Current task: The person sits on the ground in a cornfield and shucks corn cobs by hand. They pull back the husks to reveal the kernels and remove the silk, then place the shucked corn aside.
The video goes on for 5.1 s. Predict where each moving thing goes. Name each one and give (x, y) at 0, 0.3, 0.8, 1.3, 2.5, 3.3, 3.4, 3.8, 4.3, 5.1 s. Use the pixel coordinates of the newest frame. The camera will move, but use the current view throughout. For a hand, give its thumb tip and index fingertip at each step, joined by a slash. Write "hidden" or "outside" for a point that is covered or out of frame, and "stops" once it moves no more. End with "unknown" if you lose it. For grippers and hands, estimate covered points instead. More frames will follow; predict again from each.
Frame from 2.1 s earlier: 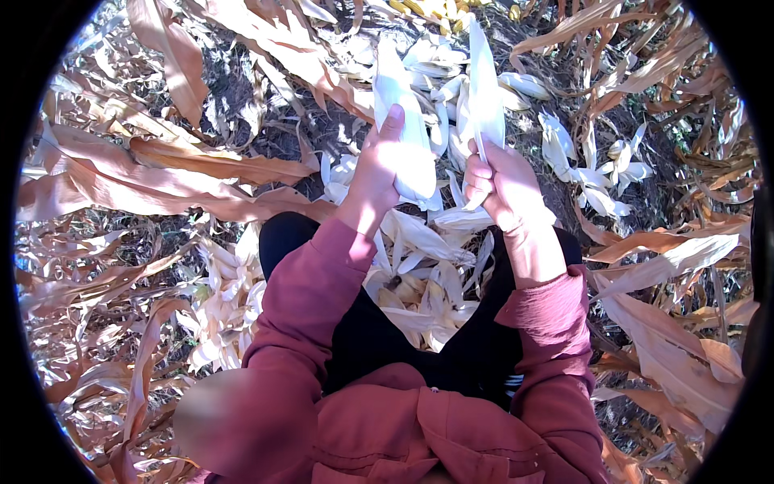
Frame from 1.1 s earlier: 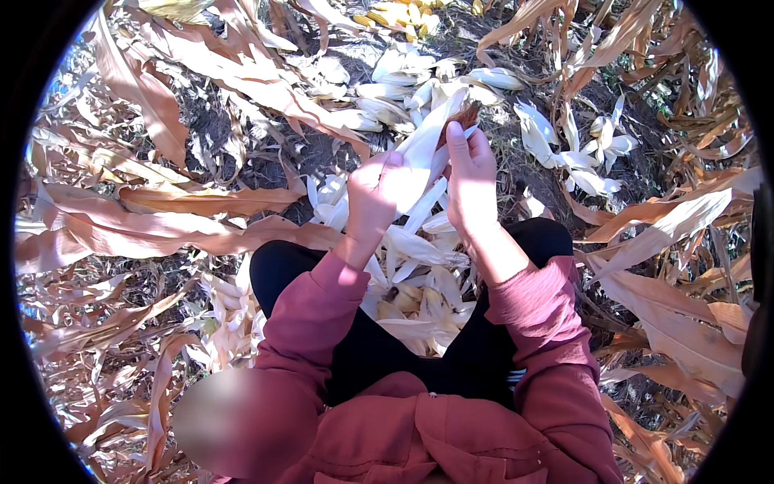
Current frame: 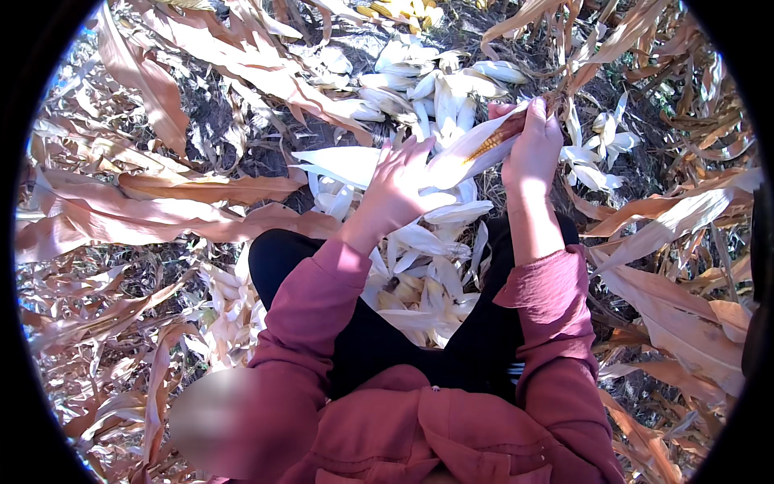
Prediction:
corn cob with yellow kernels: (474, 150) (483, 144) (470, 142) (470, 139) (383, 154) (377, 140) (364, 138) (397, 133) (423, 128) (459, 154)
white corn husk piece: (348, 166) (430, 193) (431, 202) (289, 197) hidden hidden hidden hidden hidden hidden
white corn husk piece: hidden hidden hidden hidden (425, 117) (472, 88) (471, 84) hidden hidden hidden
white corn husk piece: hidden hidden hidden hidden hidden hidden hidden hidden (400, 134) (432, 145)
left hand: (447, 190)/(433, 144) (457, 192)/(440, 180) (468, 202)/(468, 186) (364, 172)/(357, 142) (369, 133)/(412, 125) (342, 117)/(394, 119) (333, 113)/(383, 116) (369, 126)/(404, 120) (385, 145)/(399, 141) (401, 159)/(404, 150)
right hand: (538, 101)/(510, 105) (539, 90)/(514, 95) (460, 118)/(458, 114) (458, 122)/(452, 122) (442, 141)/(434, 140) (450, 131)/(447, 137) (461, 131)/(454, 139) (415, 155)/(419, 138) (418, 156)/(419, 138) (488, 117)/(472, 123)

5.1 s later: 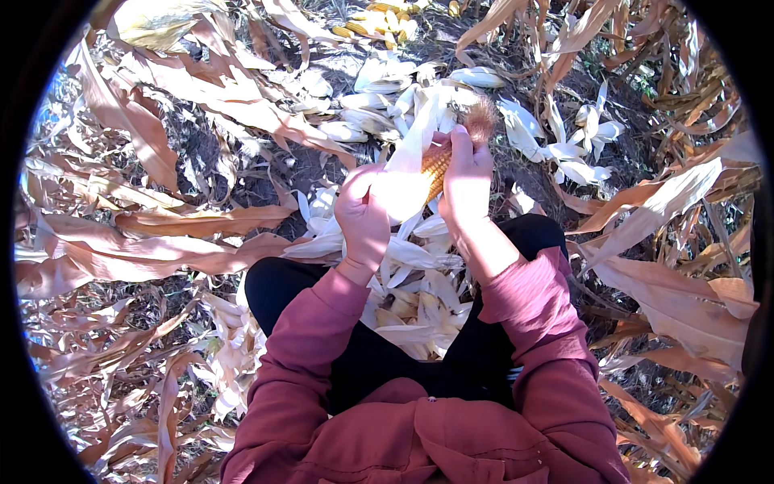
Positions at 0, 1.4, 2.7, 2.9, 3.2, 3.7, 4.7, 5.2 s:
corn cob with yellow kernels: (435, 169) (472, 181) (465, 170) (463, 174) (464, 187) (472, 163) (434, 191) (444, 186)
tuft of reddish-brown corn silk: hidden hidden hidden hidden hidden hidden (461, 149) (486, 147)
white corn husk piece: (408, 163) (419, 260) (406, 220) (354, 194) (422, 257) (423, 290) hidden hidden
left hand: (379, 180)/(382, 171) (439, 245)/(438, 255) (400, 225)/(414, 219) (408, 230)/(417, 221) (432, 249)/(419, 243) (410, 200)/(416, 221) (436, 230)/(428, 191) (438, 228)/(433, 201)
right hand: (460, 129)/(445, 137) (494, 111)/(486, 121) (503, 106)/(490, 112) (492, 109)/(481, 117) (481, 115)/(474, 123) (527, 102)/(517, 113) (471, 118)/(454, 128) (510, 118)/(498, 127)

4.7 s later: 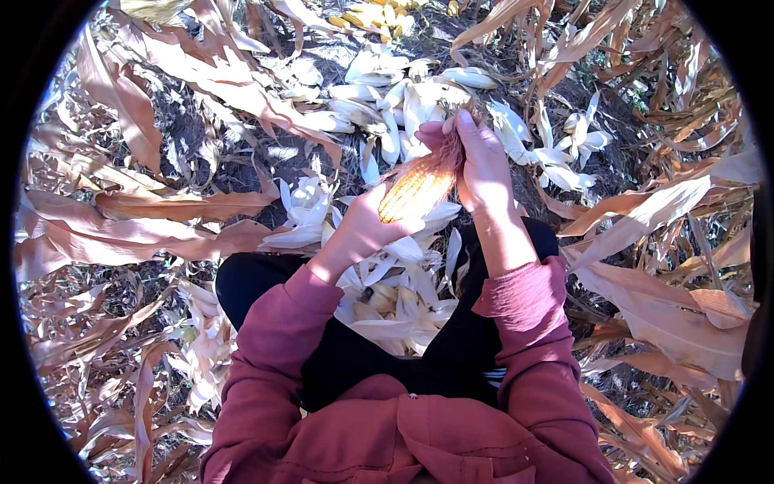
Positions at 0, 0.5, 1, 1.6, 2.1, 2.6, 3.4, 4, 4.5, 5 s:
corn cob with yellow kernels: (420, 185) (430, 181) (390, 185) (350, 33) hidden hidden hidden hidden hidden hidden
tuft of reddish-brown corn silk: (451, 145) (475, 145) (517, 163) (482, 172) (427, 170) (388, 157) (402, 178) (385, 180) (392, 179) (382, 174)
left hand: (421, 225)/(413, 186) (423, 223)/(418, 195) (381, 187)/(399, 197) (290, 43)/(309, 39) (391, 165)/(398, 144) (391, 175)/(401, 186) (404, 187)/(413, 197) (384, 183)/(401, 193) (389, 186)/(392, 196) (390, 179)/(400, 186)
right hand: (464, 114)/(445, 124) (502, 118)/(489, 126) (575, 123)/(559, 130) (506, 112)/(495, 129) (435, 129)/(412, 140) (419, 133)/(401, 133) (436, 141)/(440, 138) (399, 188)/(400, 167) (436, 162)/(439, 151) (398, 189)/(402, 174)

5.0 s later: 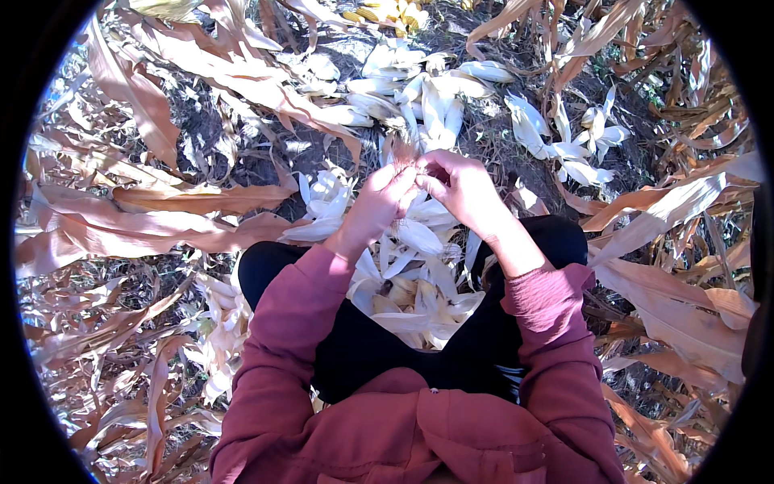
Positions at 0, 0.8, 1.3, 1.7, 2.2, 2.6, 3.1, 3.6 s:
tuft of reddish-brown corn silk: (404, 167) (406, 162) (402, 165) (417, 171) (414, 173) (417, 174) (421, 179) (427, 204)
left hand: (413, 172)/(422, 179) (412, 169)/(419, 178) (404, 170)/(416, 178) (426, 187)/(438, 190) (418, 179)/(427, 188) (424, 185)/(428, 197) (427, 190)/(435, 200) (443, 211)/(455, 205)
right hand: (421, 182)/(424, 167) (435, 177)/(437, 167) (427, 178)/(424, 178) (437, 165)/(434, 164) (442, 167)/(449, 148) (435, 174)/(439, 167) (427, 198)/(419, 194) (436, 183)/(434, 189)

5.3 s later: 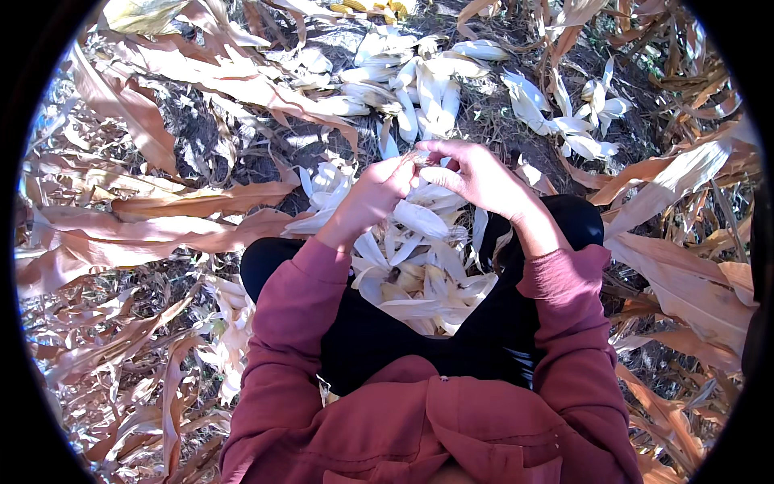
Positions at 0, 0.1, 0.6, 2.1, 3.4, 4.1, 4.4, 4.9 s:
tuft of reddish-brown corn silk: (411, 167) (411, 167) (409, 169) (411, 174) (416, 165) (393, 167) (413, 171) (548, 135)
left hand: (418, 163)/(421, 177) (417, 163)/(422, 175) (415, 164)/(417, 178) (424, 171)/(421, 190) (415, 172)/(421, 186) (367, 134)/(407, 143) (379, 136)/(429, 142) (363, 130)/(401, 136)
right hand: (431, 170)/(425, 150) (428, 171)/(426, 159) (441, 153)/(440, 142) (429, 157)/(424, 142) (433, 164)/(428, 158) (436, 145)/(437, 141) (410, 169)/(415, 168) (559, 134)/(561, 131)

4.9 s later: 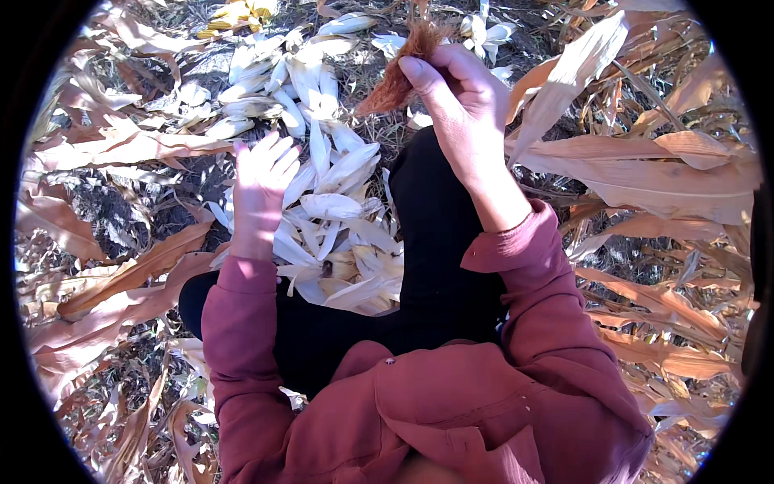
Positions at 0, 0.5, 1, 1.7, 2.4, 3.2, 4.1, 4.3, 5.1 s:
corn cob in pale husk: (290, 115) (290, 115) (290, 115) (290, 115) (290, 115) (308, 127) (247, 142) (234, 136) (311, 74)
tuft of reddish-brown corn silk: (399, 75) (497, 208) (478, 211) hidden hidden hidden (505, 205) (505, 205) hidden
left hand: (237, 144)/(278, 135) (244, 150)/(275, 151) (272, 156)/(292, 155) (325, 180)/(328, 176) (307, 157)/(298, 155) (319, 142)/(321, 145) (244, 197)/(250, 167) (242, 192)/(250, 167) (187, 159)/(202, 141)
right hand: (409, 69)/(414, 66) (509, 209)/(507, 221) (492, 199)/(497, 210) (492, 142)/(486, 143) (347, 268)/(329, 257) (351, 206)/(325, 192) (245, 116)/(228, 130) (240, 121)/(225, 136) (312, 48)/(306, 57)

